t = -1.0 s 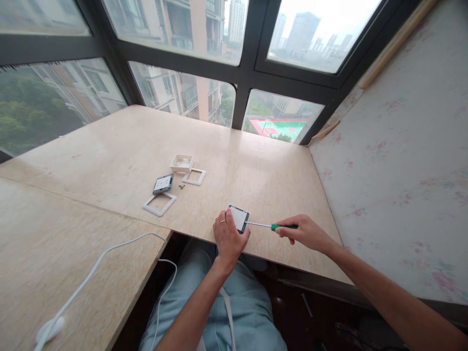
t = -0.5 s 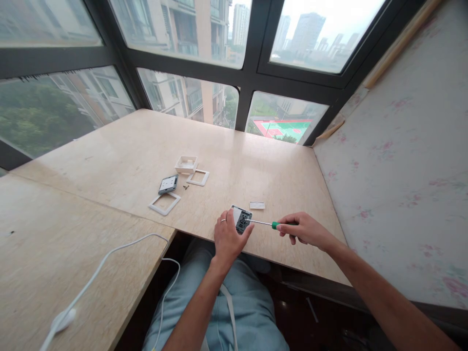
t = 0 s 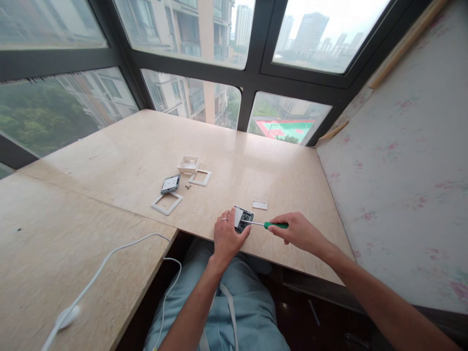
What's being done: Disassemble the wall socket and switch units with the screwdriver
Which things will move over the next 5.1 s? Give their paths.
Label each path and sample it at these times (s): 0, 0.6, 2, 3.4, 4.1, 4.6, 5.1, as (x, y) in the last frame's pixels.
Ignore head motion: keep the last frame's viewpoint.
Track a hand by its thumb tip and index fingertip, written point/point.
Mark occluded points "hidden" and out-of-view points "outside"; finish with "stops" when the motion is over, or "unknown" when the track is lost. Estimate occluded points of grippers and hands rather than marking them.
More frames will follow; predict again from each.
green-handled screwdriver: (268, 225) (266, 229) (273, 220) (264, 214) (259, 210) (260, 209) (262, 211)
white switch rocker cover: (238, 215) (235, 211) (216, 194) stops
left hand: (247, 226)/(234, 208) (247, 224)/(235, 213) (254, 239)/(234, 209) stops
right hand: (269, 227)/(270, 232) (268, 233)/(265, 233) (278, 220)/(279, 221) (259, 201)/(273, 200) (272, 215)/(254, 198) (273, 211)/(256, 194) (268, 209)/(261, 196)

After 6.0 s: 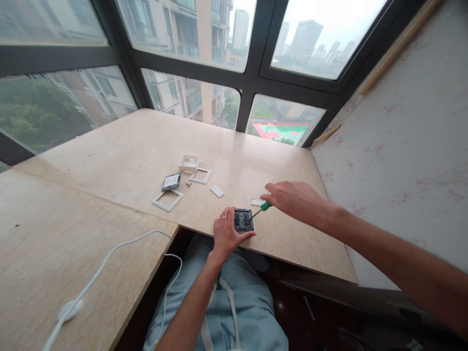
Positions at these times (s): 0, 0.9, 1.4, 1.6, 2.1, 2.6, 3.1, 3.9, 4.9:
green-handled screwdriver: (264, 207) (256, 196) (247, 205) (247, 205) (247, 206) (235, 208) (237, 204) (245, 211) (244, 208)
right hand: (266, 200)/(270, 196) (262, 197)/(260, 191) (253, 205)/(252, 200) (253, 204)/(251, 200) (250, 204)/(255, 200) (243, 211)/(230, 207) (246, 208)/(230, 196) (238, 197)/(252, 196) (238, 199)/(253, 197)

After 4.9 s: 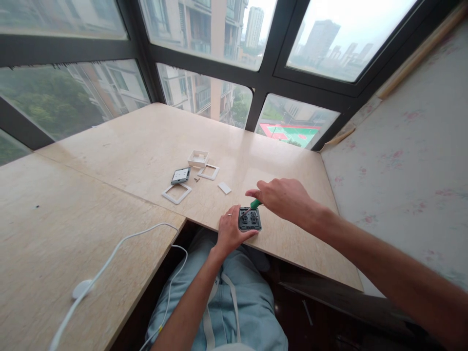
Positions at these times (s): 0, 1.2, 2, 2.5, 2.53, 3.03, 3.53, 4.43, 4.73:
green-handled screwdriver: (254, 205) (256, 207) (256, 205) (290, 206) (291, 207) (293, 220) (279, 218) (251, 203) (247, 201)
dark grey switch mechanism: (249, 218) (249, 218) (249, 219) (252, 218) (252, 218) (246, 218) (239, 217) (220, 208) (223, 210)
white plastic back box: hidden hidden hidden hidden hidden (250, 209) (242, 204) (226, 197) (229, 196)
left hand: (256, 231)/(240, 206) (256, 231)/(240, 206) (256, 231)/(240, 206) (258, 235)/(249, 201) (258, 235)/(251, 202) (241, 199)/(250, 202) (228, 194)/(244, 196) (218, 189)/(222, 192) (222, 188)/(231, 190)
right hand: (249, 195)/(264, 195) (250, 197)/(263, 195) (265, 209)/(256, 199) (304, 205)/(302, 204) (307, 207)/(304, 207) (306, 225)/(304, 224) (287, 220)/(288, 218) (248, 208)/(255, 199) (224, 202)/(234, 189)

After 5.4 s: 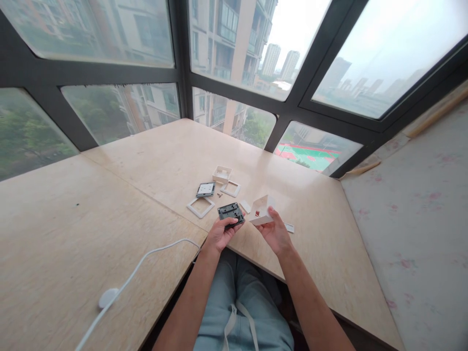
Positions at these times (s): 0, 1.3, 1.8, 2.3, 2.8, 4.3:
dark grey switch mechanism: (231, 214) (229, 213) (231, 208) (231, 207) (239, 202) (277, 200)
white plastic back box: (262, 211) (256, 195) stops
left hand: (237, 221)/(236, 209) (231, 219)/(228, 209) (234, 214)/(229, 205) (234, 213)/(230, 205) (230, 199)/(236, 198) (260, 224)/(257, 225)
right hand: (268, 208)/(261, 206) (264, 193)/(258, 192) (258, 198)/(261, 191) (241, 213)/(243, 201) (233, 205)/(233, 201) (291, 232)/(286, 223)

